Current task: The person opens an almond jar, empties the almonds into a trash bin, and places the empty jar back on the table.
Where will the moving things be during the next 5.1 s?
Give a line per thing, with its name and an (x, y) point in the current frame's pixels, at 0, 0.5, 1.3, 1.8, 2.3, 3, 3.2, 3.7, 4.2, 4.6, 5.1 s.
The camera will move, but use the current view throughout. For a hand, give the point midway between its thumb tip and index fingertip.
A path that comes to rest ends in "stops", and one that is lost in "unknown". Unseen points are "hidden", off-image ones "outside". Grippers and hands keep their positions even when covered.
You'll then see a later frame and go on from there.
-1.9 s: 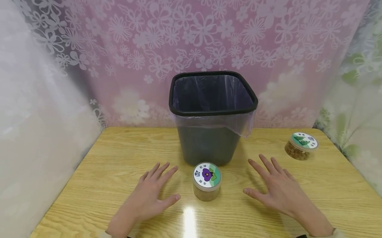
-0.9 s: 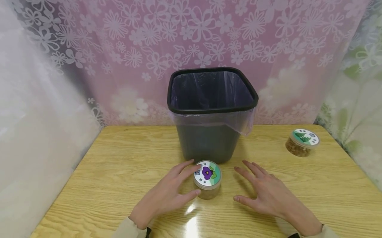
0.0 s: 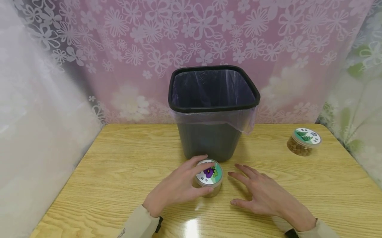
left hand: (219, 176) (222, 173) (221, 174) (218, 172) (214, 171) (211, 180) (209, 180) (209, 178) stops
right hand: (233, 186) (230, 185) (222, 179) (220, 179) (219, 180) (220, 180) (220, 183) (220, 184) (219, 181) stops

